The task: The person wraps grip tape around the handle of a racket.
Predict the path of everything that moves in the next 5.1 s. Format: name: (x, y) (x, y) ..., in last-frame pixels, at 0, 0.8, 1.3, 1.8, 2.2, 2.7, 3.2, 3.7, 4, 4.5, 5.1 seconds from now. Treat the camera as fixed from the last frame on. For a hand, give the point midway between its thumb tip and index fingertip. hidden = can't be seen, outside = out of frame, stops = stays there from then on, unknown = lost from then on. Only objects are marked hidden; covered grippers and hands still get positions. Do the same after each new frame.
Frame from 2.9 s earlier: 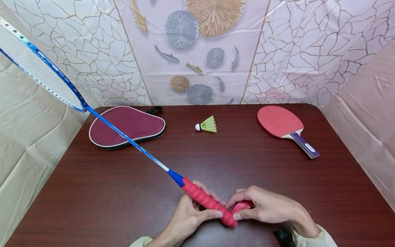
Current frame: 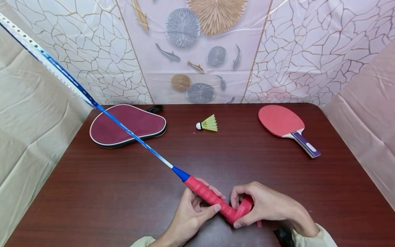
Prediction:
blue and white badminton racket: (136, 138) (131, 138) (131, 138) (127, 138) (122, 143) (109, 164) (108, 156) (110, 150) (119, 138) (130, 142) (127, 142)
red grip tape: (243, 207) (242, 206) (241, 209) (240, 206) (240, 206) (242, 203) (242, 194) (240, 196) (239, 201) (243, 207) (244, 206)
right hand: (239, 215) (238, 212) (237, 217) (239, 212) (236, 211) (237, 206) (237, 199) (233, 201) (232, 204) (237, 212) (238, 212)

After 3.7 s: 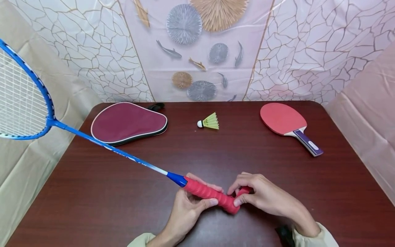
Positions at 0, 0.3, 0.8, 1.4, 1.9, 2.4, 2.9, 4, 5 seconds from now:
blue and white badminton racket: (111, 148) (121, 135) (131, 140) (128, 140) (129, 138) (134, 133) (136, 124) (135, 136) (128, 136)
red grip tape: (241, 194) (240, 199) (244, 205) (245, 204) (246, 199) (244, 204) (246, 202) (245, 200) (231, 201)
left hand: (216, 192) (218, 192) (222, 192) (218, 193) (218, 193) (217, 193) (216, 186) (216, 188) (212, 185)
right hand: (235, 199) (233, 202) (238, 210) (240, 211) (243, 207) (237, 211) (240, 210) (245, 206) (237, 203)

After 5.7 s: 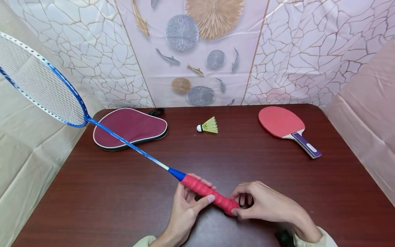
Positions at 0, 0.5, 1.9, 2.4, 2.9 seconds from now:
blue and white badminton racket: (129, 144) (133, 145) (156, 173) (163, 175) (165, 174)
red grip tape: (231, 207) (240, 208) (263, 181) (265, 176) (264, 175)
left hand: (210, 187) (217, 187) (231, 177) (232, 174) (227, 183)
right hand: (235, 207) (243, 207) (266, 179) (268, 173) (268, 169)

